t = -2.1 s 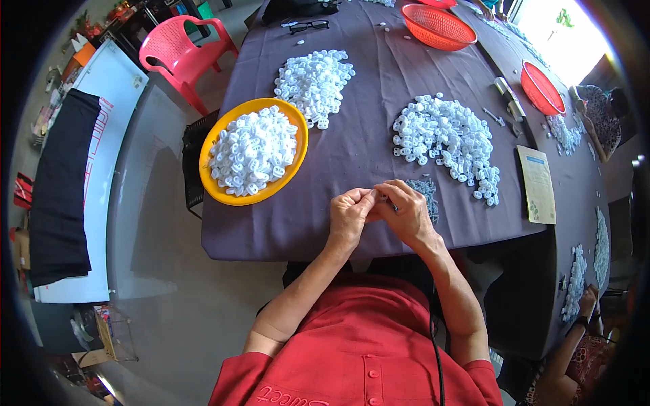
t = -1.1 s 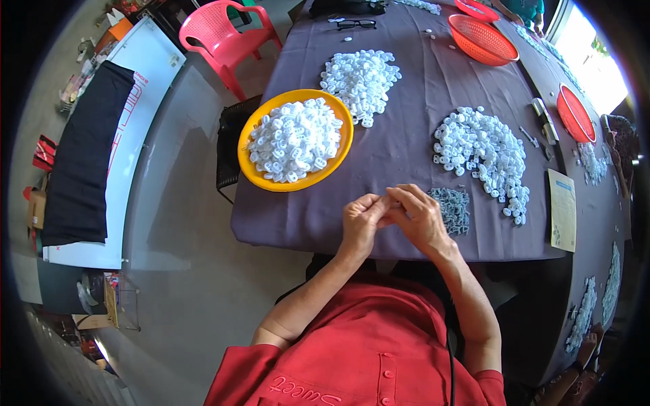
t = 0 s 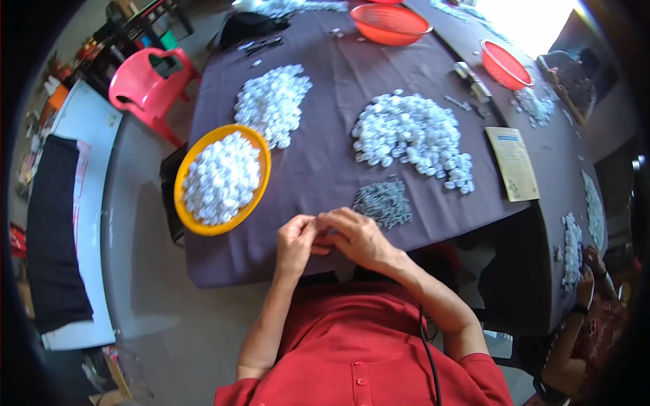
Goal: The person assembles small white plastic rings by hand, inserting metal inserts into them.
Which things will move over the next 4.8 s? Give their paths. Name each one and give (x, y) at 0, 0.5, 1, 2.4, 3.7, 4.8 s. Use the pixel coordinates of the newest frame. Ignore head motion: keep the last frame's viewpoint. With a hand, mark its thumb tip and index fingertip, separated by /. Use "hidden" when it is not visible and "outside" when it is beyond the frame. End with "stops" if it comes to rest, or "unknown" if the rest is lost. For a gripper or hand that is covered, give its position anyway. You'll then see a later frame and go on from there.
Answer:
small white plastic ring: (321, 218) (298, 220) (290, 220) stops
left hand: (316, 217)/(322, 222) (295, 215)/(296, 223) (288, 217)/(287, 224) (387, 184)/(387, 190) (392, 186)/(392, 195) (394, 189)/(381, 194)
right hand: (331, 236)/(325, 221) (423, 192)/(420, 185) (391, 179)/(392, 179) (391, 191)/(390, 183) (398, 191)/(399, 186) (416, 177)/(413, 173)

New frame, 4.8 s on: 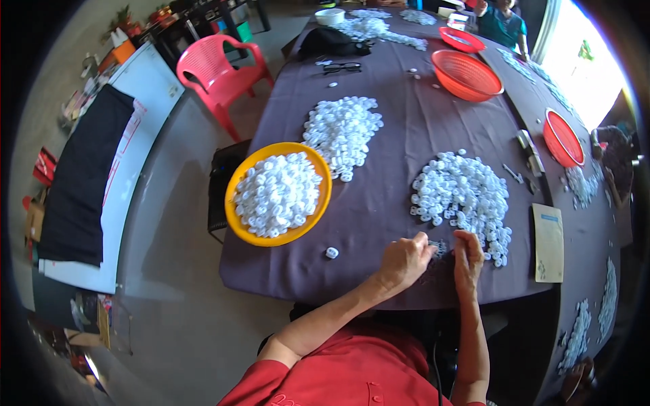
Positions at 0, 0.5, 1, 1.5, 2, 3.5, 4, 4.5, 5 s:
left hand: (435, 247)/(422, 249) (424, 228)/(421, 228) (433, 226)/(435, 217) (430, 229)/(433, 222) (436, 222)/(438, 217) (429, 257)/(428, 253) (421, 259)/(422, 261) (419, 264)/(417, 266) (415, 258)/(415, 262)
right hand: (458, 240)/(456, 236) (459, 240)/(456, 236) (452, 243)/(454, 236) (449, 244)/(453, 236) (452, 243)/(457, 237) (435, 257)/(440, 248) (431, 264)/(437, 254) (426, 266)/(431, 257) (422, 261)/(423, 254)

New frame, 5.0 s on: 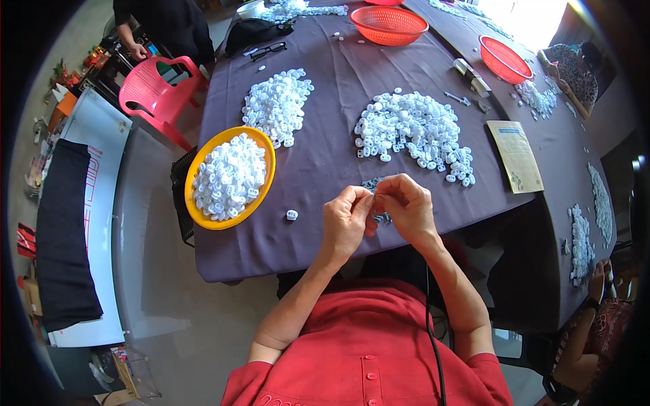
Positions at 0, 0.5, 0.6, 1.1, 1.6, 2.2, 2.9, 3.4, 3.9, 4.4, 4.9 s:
small white plastic ring: hidden hidden hidden hidden (388, 160) (387, 180) (385, 196) (382, 197) (379, 198) (377, 198) (373, 198)
left hand: (371, 193)/(374, 198) (368, 195)/(372, 199) (368, 197)/(371, 201) (363, 192)/(366, 194) (357, 190)/(360, 192) (360, 192)/(363, 195) (367, 199)/(370, 201) stops
right hand: (381, 196)/(379, 189) (379, 197)/(377, 197) (377, 198)/(376, 201) (375, 190)/(373, 189) (386, 164)/(393, 158) (389, 175)/(385, 175) (386, 195)/(385, 189) (385, 196)/(380, 188) (382, 197)/(378, 188) (381, 198)/(376, 190) (375, 200)/(371, 193)

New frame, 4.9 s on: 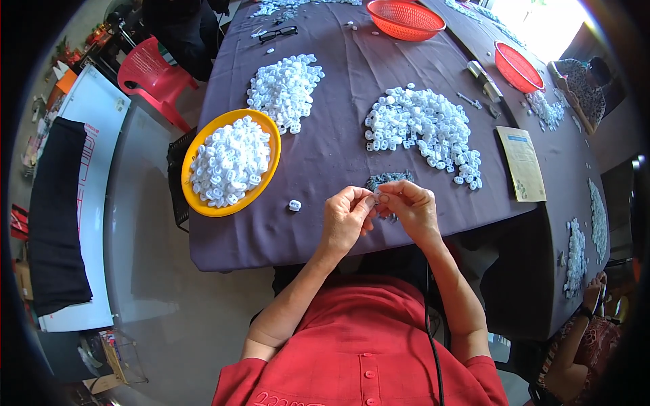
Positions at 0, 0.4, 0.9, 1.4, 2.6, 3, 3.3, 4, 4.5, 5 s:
small white plastic ring: (375, 197) (376, 193) (381, 194) (380, 194) hidden hidden (352, 197) (302, 196) (301, 194) (297, 197)
small white plastic ring: (380, 194) (378, 192) (382, 194) (381, 194) hidden hidden (353, 197) hidden hidden hidden
left hand: (373, 195)/(374, 200) (369, 191)/(373, 194) (372, 191)/(376, 193) (374, 193)/(378, 196) (363, 194)/(371, 197) (349, 194)/(358, 197) (343, 188)/(354, 194) (296, 193)/(295, 197) (297, 192)/(293, 195) (296, 202)/(294, 203)
right hand: (382, 196)/(379, 189) (378, 200)/(375, 185) (380, 201)/(380, 184) (375, 203)/(376, 184) (370, 203)/(366, 191) (356, 202)/(351, 190) (353, 200)/(349, 186) (406, 194)/(405, 189) (436, 196)/(432, 192) (431, 208)/(428, 210)

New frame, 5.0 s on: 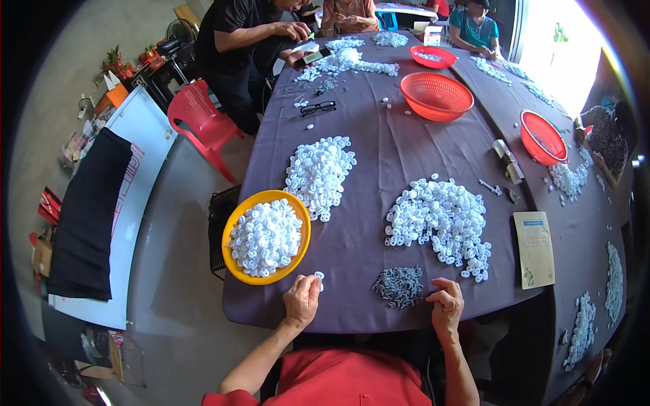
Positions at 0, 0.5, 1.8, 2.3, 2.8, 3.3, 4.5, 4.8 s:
small white plastic ring: hidden hidden (384, 244) (382, 245) (373, 253) (380, 256) (391, 259) (384, 267)
left hand: (318, 279)/(316, 279) (314, 277)/(312, 279) (383, 248)/(383, 242) (381, 246)/(380, 242) (372, 253)/(373, 249) (380, 256)/(380, 252) (390, 259)/(392, 252) (382, 267)/(387, 260)
right hand: (436, 295)/(432, 297) (431, 297)/(427, 295) (433, 295)/(429, 290) (429, 295)/(427, 290) (430, 270)/(427, 266) (418, 269)/(421, 268) (425, 262)/(425, 258) (417, 266)/(416, 264)

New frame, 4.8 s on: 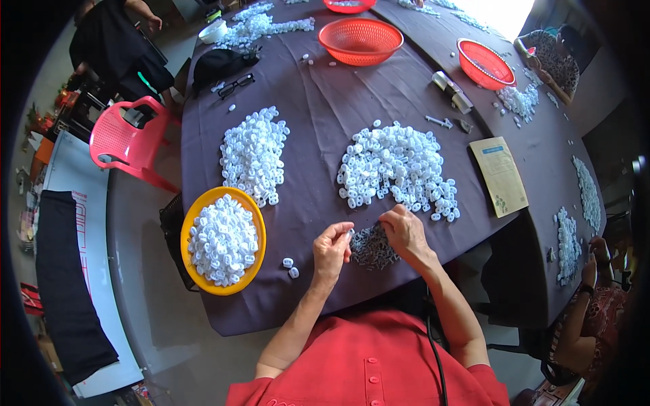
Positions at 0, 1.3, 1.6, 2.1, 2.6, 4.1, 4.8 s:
small white plastic ring: (351, 232) (369, 233) (366, 234) (366, 238) (365, 242) hidden (359, 241)
left hand: (349, 234)/(352, 225) (369, 238)/(372, 234) (367, 238)/(369, 236) (361, 239)/(365, 237) (363, 241)/(365, 241) (362, 237)/(364, 236) (357, 237)/(358, 236)
right hand: (384, 222)/(383, 220) (373, 235)/(372, 232) (371, 237)/(369, 234) (371, 240)/(368, 238) (374, 238)/(369, 235) (369, 237)/(366, 237) (365, 240)/(363, 240)

